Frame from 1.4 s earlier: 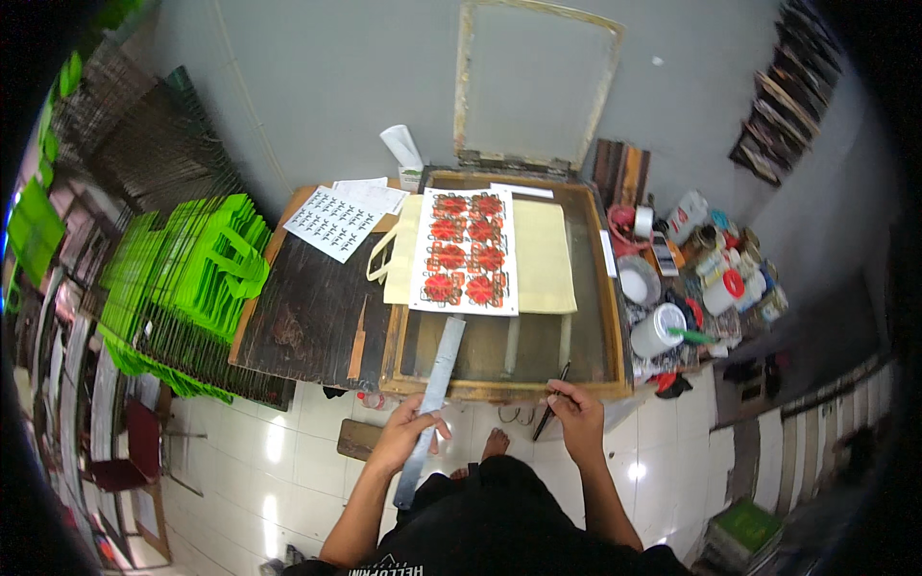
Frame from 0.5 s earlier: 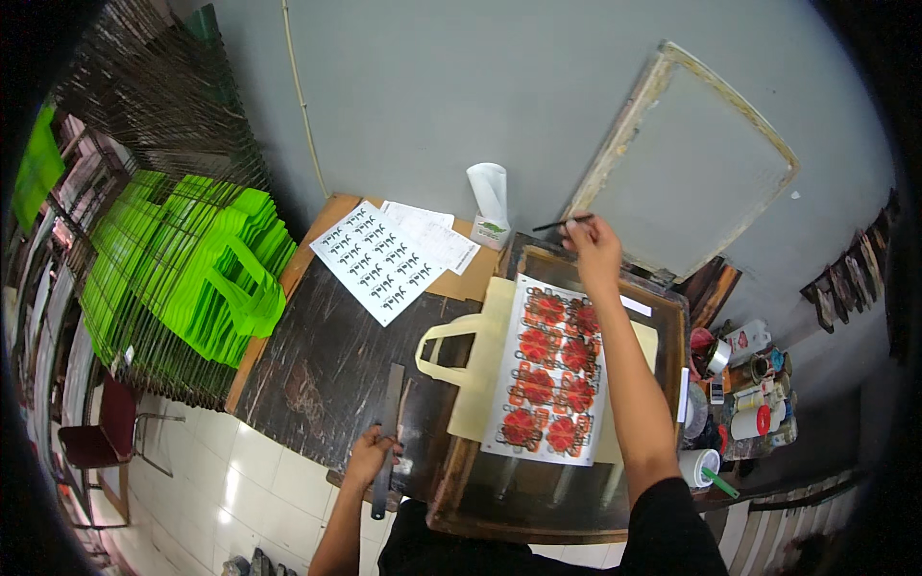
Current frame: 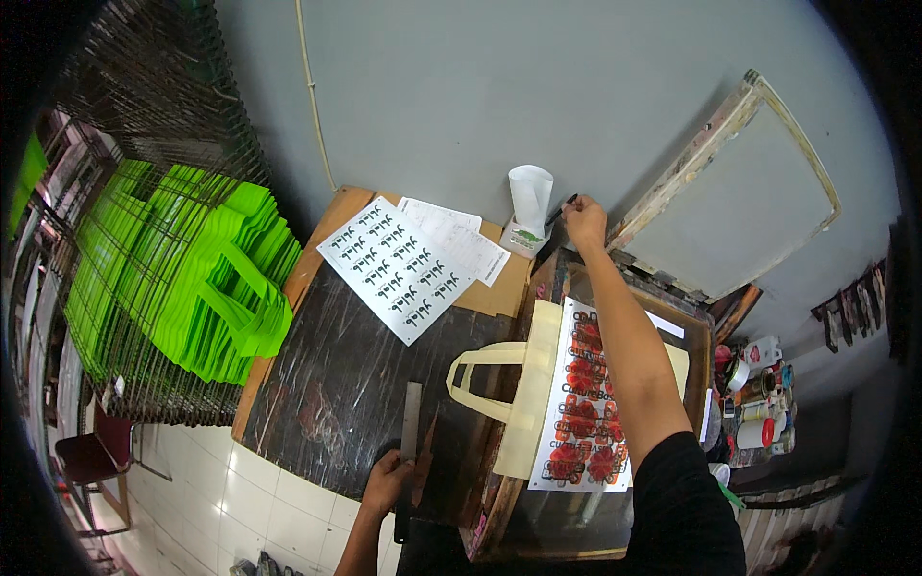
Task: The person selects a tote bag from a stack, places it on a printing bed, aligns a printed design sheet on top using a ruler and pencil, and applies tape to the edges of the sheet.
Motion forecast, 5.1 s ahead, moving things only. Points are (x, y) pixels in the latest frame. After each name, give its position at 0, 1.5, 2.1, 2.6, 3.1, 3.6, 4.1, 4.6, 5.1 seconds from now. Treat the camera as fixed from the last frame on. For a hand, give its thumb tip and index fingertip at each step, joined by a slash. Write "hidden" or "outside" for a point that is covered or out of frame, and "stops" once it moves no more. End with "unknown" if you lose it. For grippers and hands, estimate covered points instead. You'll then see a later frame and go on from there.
roll of clear tape: (738, 374) (738, 374) (749, 373) (734, 476) (719, 495) (648, 545) outside outside outside
left hand: (412, 464)/(415, 459) (404, 419)/(396, 409) (518, 513)/(510, 497) (714, 507)/(715, 491) (699, 522)/(700, 513) (645, 559)/(630, 555) outside (574, 574)/(561, 566) (595, 563)/(579, 546)
right hand: (564, 205)/(569, 204) (718, 453)/(715, 444) (737, 385)/(735, 377) (717, 506)/(730, 489) (709, 513)/(724, 502) (653, 555)/(657, 549) (590, 574)/(592, 567) (598, 571)/(600, 567) (601, 540)/(602, 537)

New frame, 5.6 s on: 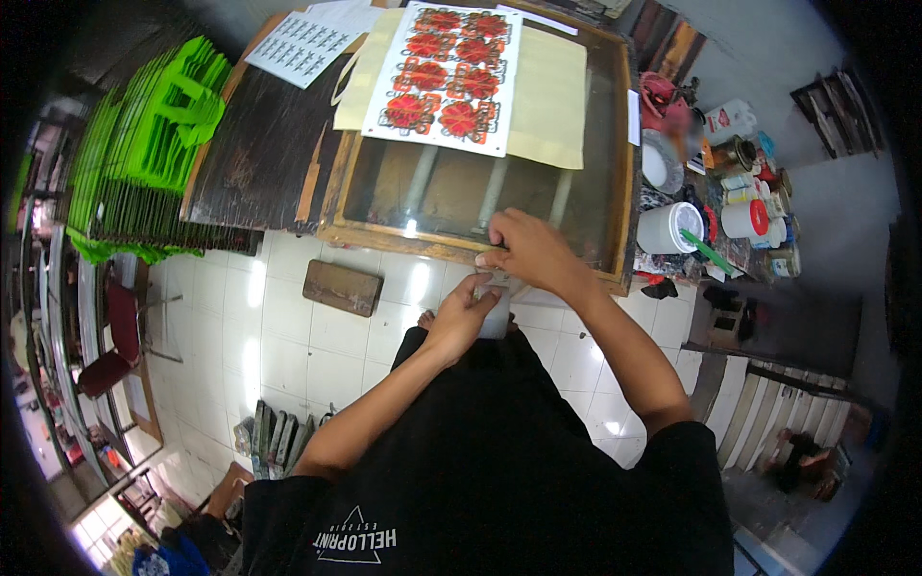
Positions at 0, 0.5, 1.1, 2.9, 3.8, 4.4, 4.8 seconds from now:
roll of clear tape: (494, 311) (483, 319) (480, 318) (495, 314) (501, 335) (524, 321) (525, 317)
red-handled scissors: (674, 97) (674, 97) (660, 109) (538, 296) (550, 282) (553, 269) (552, 263)
left hand: (497, 291)/(492, 279) (487, 298)/(489, 292) (487, 302)/(488, 297) (504, 296)/(496, 282) (511, 325)/(514, 306) (535, 314)/(525, 304) (533, 303)/(528, 311)
right hand: (491, 258)/(504, 240) (667, 130)/(665, 130) (672, 102)/(678, 106) (555, 314)/(542, 284) (530, 305)/(534, 297) (541, 280)/(555, 269) (538, 268)/(557, 252)

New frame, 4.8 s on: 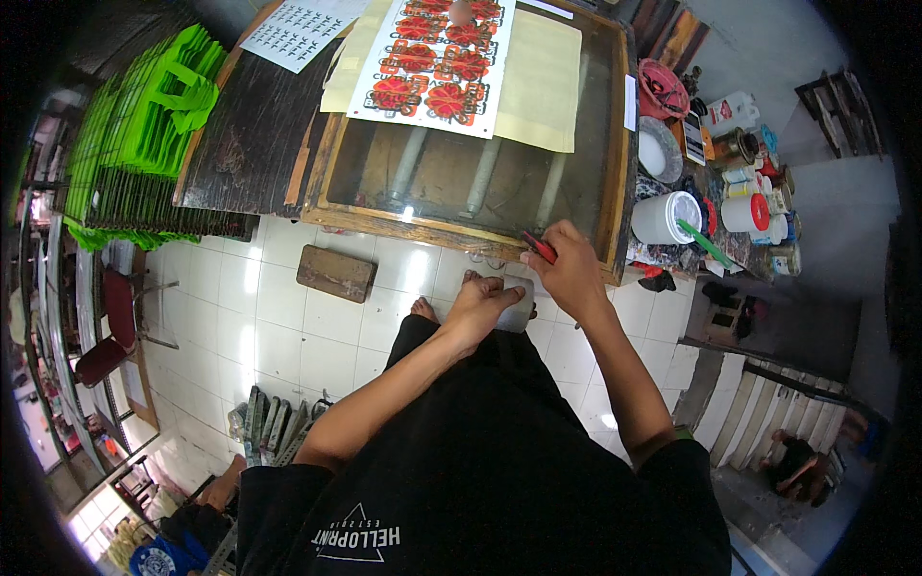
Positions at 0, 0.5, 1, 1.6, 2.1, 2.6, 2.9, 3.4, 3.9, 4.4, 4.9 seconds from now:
roll of clear tape: (513, 304) (514, 302) (514, 305) (444, 311) (328, 333) (404, 140) (394, 128) (267, 140) (294, 147) stops
red-handled scissors: (542, 249) (556, 284) (563, 288) (678, 244) (704, 102) (668, 80) stops
left hand: (521, 290)/(516, 298) (521, 289)/(511, 296) (524, 285)/(517, 299) (450, 304)/(443, 302) (328, 322)/(328, 322) (386, 197)/(381, 175) (376, 180)/(374, 159) (265, 168)/(265, 151) (302, 171)/(303, 152) (295, 136)/(294, 124) (296, 136)/(297, 128)
right hand: (527, 253)/(547, 237) (573, 304)/(573, 279) (580, 309)/(580, 290) (687, 234)/(676, 244) (709, 92)/(710, 93) (674, 118)/(673, 109) (569, 276)/(565, 291) (540, 280)/(533, 288) (518, 274)/(576, 289) (485, 270)/(520, 289) (477, 269)/(518, 278)

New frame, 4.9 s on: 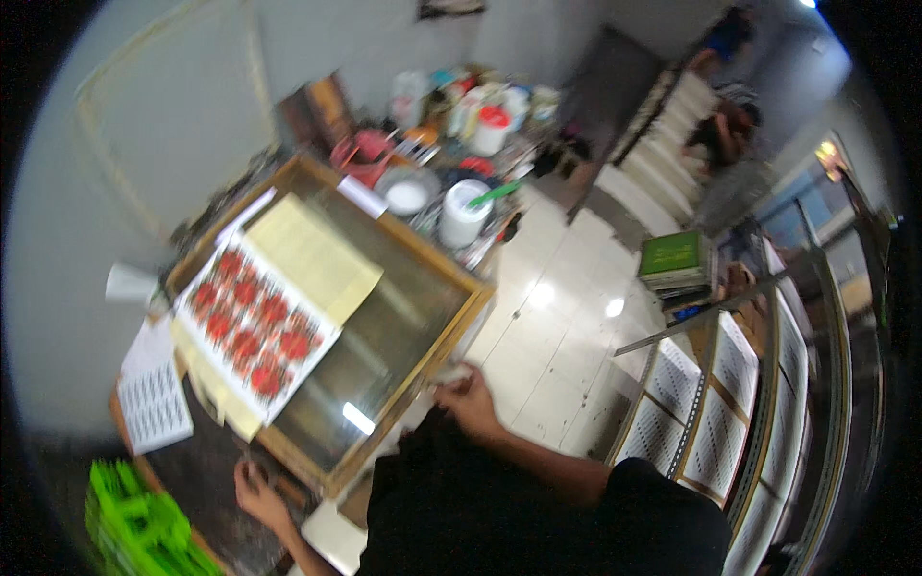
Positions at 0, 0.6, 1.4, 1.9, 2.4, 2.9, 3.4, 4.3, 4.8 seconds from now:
cream tote bag: (275, 314) (275, 314) (275, 314) (267, 307) (311, 334) (310, 322) stops
red floral design sheet: (254, 324) (254, 324) (254, 324) (254, 324) (289, 337) (289, 307) (295, 296) (272, 298) (280, 297)
strip of clear tape: hidden hidden (468, 332) (360, 227) (371, 252) (381, 273) (404, 259) (359, 237) (363, 258)
left hand: (249, 467)/(241, 461) (253, 478)/(247, 472) (250, 469)/(242, 463) (276, 422)/(250, 424) (248, 430)/(231, 432) (200, 324)/(181, 318) (235, 302)/(229, 306) (262, 356)/(249, 356) (272, 360)/(258, 359)
right hand: (432, 392)/(454, 363) (445, 382)/(470, 353) (446, 379)/(475, 336) (377, 284)/(381, 226) (412, 334)/(393, 284) (406, 343)/(392, 286) (417, 332)/(413, 273) (377, 306)/(366, 249) (385, 318)/(372, 270)

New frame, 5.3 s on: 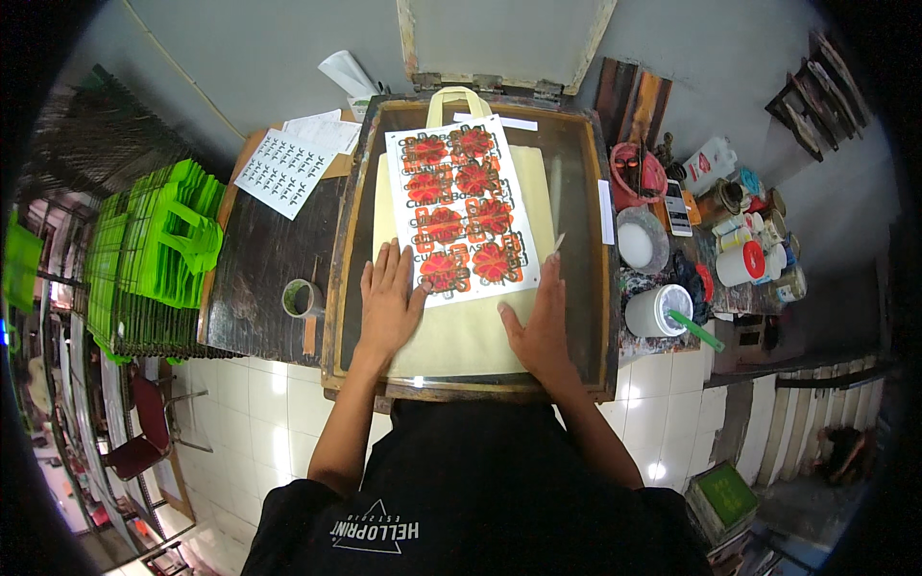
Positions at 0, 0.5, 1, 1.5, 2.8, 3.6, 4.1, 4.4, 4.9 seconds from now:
strip of clear tape: (559, 245) (557, 261) (558, 255) (566, 253) (565, 259) (555, 256) (539, 267) stops
left hand: (423, 283)/(403, 249) (413, 282)/(404, 252) (415, 274)/(407, 245) (414, 276)/(407, 247) (417, 284)/(412, 252) (427, 322)/(414, 284) unknown
right hand: (511, 307)/(552, 262) (515, 323)/(552, 279) (518, 311)/(553, 270) (528, 309)/(562, 267) (526, 316)/(556, 273) (523, 311)/(554, 268) (509, 330)/(543, 283) stops

